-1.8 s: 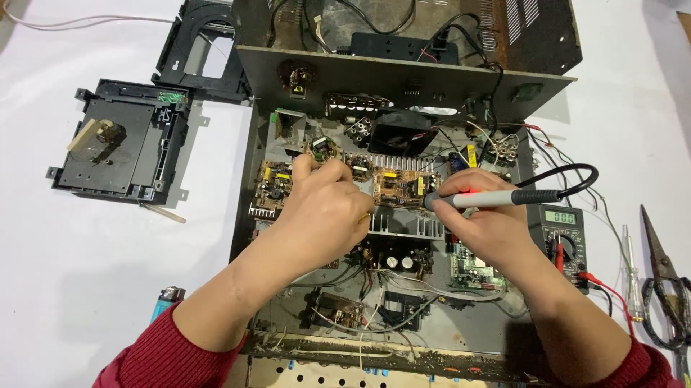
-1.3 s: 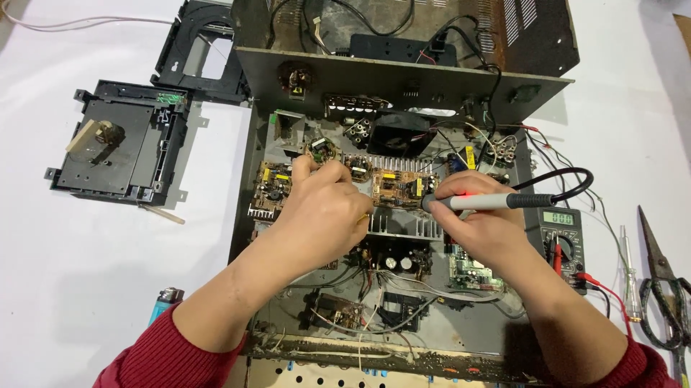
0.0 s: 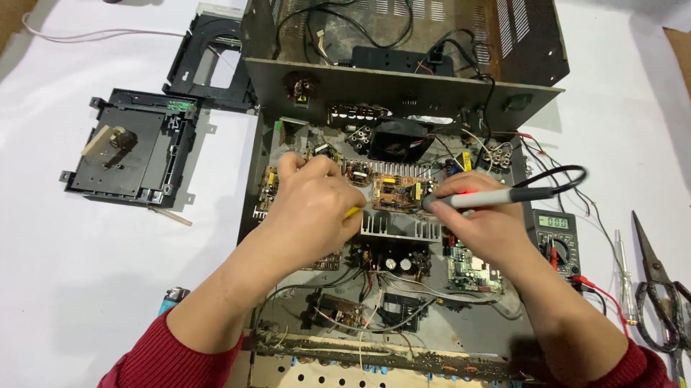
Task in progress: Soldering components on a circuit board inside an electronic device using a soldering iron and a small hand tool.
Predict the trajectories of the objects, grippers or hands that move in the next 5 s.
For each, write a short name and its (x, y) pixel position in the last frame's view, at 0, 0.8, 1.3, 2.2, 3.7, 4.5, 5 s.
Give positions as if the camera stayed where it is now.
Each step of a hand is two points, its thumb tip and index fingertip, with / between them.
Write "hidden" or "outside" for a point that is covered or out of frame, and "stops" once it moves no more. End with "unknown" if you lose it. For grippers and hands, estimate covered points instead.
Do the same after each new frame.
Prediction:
white and grey soldering iron: (476, 199) (458, 204) (456, 208) (457, 207) (477, 179) stops
left hand: (355, 212)/(358, 209) (355, 203)/(357, 205) (353, 201)/(355, 205) (353, 204)/(356, 207) (366, 175)/(367, 187) (371, 180)/(371, 186) (369, 182)/(370, 185)
right hand: (432, 203)/(437, 197) (417, 202)/(420, 193) (416, 202)/(419, 196) (416, 201)/(418, 196) (437, 177)/(442, 171) stops

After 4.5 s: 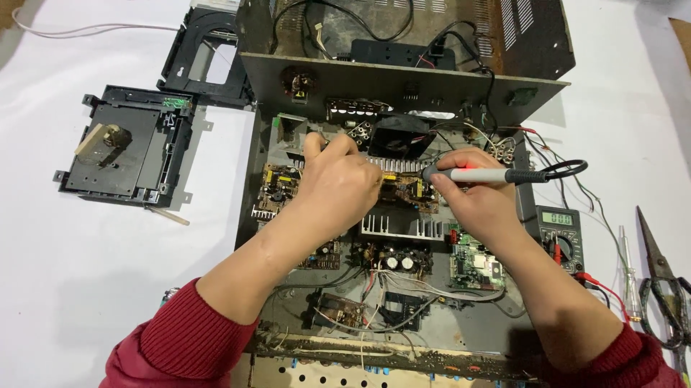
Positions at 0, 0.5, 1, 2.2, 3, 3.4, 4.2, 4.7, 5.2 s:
white and grey soldering iron: (474, 175) (474, 174) (472, 175) (472, 174) (442, 179) (425, 188) (417, 189) (416, 188) (412, 193)
left hand: (369, 177)/(370, 183) (367, 179)/(368, 182) (366, 178)/(368, 182) (359, 179)/(363, 182) (312, 193)/(314, 196) stops
right hand: (433, 174)/(439, 168) (435, 174)/(440, 169) (432, 175)/(439, 169) (434, 174)/(439, 168) (402, 186)/(405, 174) (386, 190)/(389, 179) (382, 190)/(381, 180) (380, 190)/(381, 180) (378, 191)/(376, 181)

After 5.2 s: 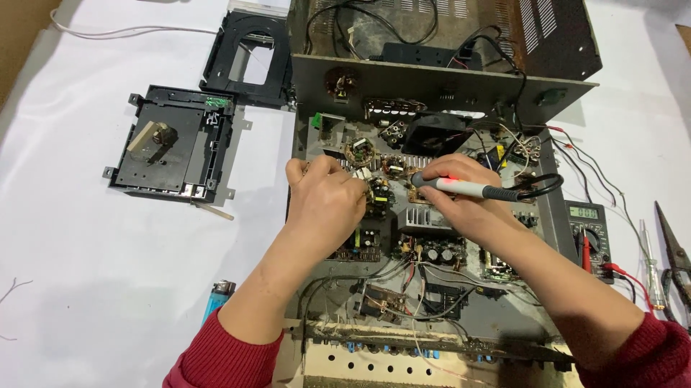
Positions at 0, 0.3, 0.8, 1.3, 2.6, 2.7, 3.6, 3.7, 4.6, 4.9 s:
white and grey soldering iron: (457, 186) (459, 186) (460, 188) (457, 189) (480, 184) (469, 190) (472, 180) (470, 178) (449, 219) (451, 225)
small yellow-handled hand tool: hidden hidden hidden hidden (331, 201) (342, 209) (364, 205) (362, 205) (397, 197) (400, 205)
left hand: (356, 190)/(359, 194) (357, 191)/(360, 194) (357, 193)/(359, 195) (357, 193)/(359, 195) (336, 200)/(339, 196) (340, 211)/(342, 209) (332, 206)/(351, 203) (332, 208)/(350, 200) (392, 195)/(403, 210) (411, 204)/(409, 220)
right hand: (422, 185)/(421, 176) (422, 186)/(424, 178) (421, 185)/(422, 179) (422, 186)/(423, 178) (432, 188)/(435, 179) (425, 196)/(426, 186) (430, 185)/(433, 176) (431, 183)/(434, 171) (417, 208)/(417, 193) (419, 207)/(420, 204)

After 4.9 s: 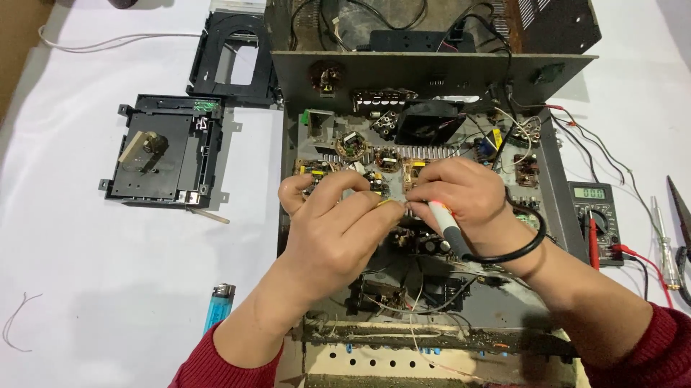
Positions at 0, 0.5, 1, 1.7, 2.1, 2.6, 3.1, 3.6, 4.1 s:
white and grey soldering iron: (443, 218) (476, 204) (460, 198) (442, 199) (443, 198) (443, 200) (443, 201) stops
small yellow-handled hand tool: (382, 202) (307, 192) (338, 205) (338, 202) (341, 203) (334, 202) (335, 202) hidden hidden
left hand: (393, 200)/(393, 216) (313, 184)/(313, 192) (327, 197)/(333, 207) (329, 186)/(330, 201) (332, 191)/(330, 205) (314, 194)/(321, 210) (317, 197)/(314, 216) (306, 227)/(306, 241) (295, 213)/(300, 237)
right hand: (409, 200)/(410, 198) (422, 189)/(423, 184) (411, 207)/(413, 200) (400, 206)/(403, 199) (400, 205)/(403, 196) (399, 207)/(403, 198) (399, 206)/(403, 197) (398, 210)/(399, 202) (398, 211)/(401, 204)

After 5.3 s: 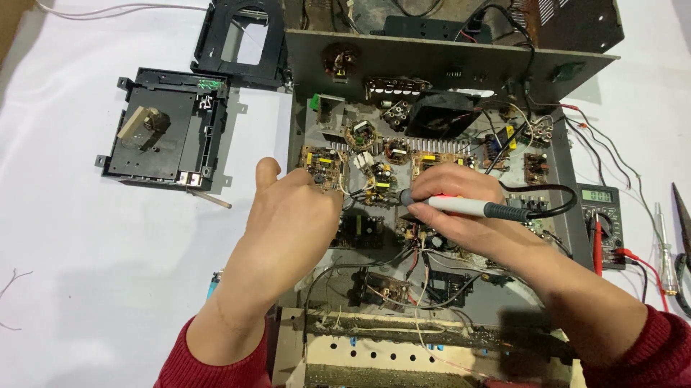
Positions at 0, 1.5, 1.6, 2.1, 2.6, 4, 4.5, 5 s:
white and grey soldering iron: (452, 205) (454, 206) (453, 205) (453, 206) (453, 207) (451, 218) stops
left hand: (293, 227)/(309, 234) (307, 206)/(303, 225) (304, 202)/(301, 224) (300, 201)/(300, 226) (307, 201)/(305, 225) (287, 220)/(301, 236) (298, 220)/(299, 243) (297, 219)/(306, 234)

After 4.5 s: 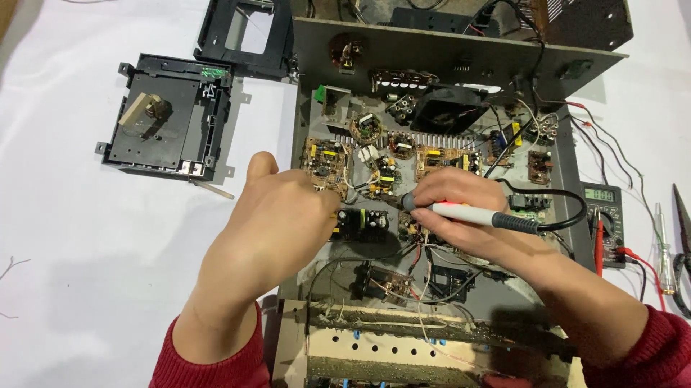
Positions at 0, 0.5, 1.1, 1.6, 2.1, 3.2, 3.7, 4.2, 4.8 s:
white and grey soldering iron: (459, 212) (460, 214) (461, 215) (463, 214) (466, 200) (518, 175) (502, 171) (514, 163) (412, 164)
small yellow-handled hand tool: hidden hidden hidden hidden hidden (327, 184) (333, 153) (288, 169) hidden
left hand: (303, 212)/(304, 235) (302, 211)/(311, 226) (304, 210)/(313, 225) (304, 210)/(313, 225) (304, 211)/(317, 219) (326, 174)/(322, 192) (304, 183)/(313, 195) (265, 168)/(259, 199) (295, 180)/(296, 182)
right hand: (411, 212)/(413, 205) (412, 212)/(414, 205) (412, 214)/(413, 208) (414, 212)/(415, 206) (417, 200)/(421, 197) (459, 167)/(464, 170) (446, 166)/(454, 159) (448, 173)/(459, 159) (367, 168)/(371, 159)

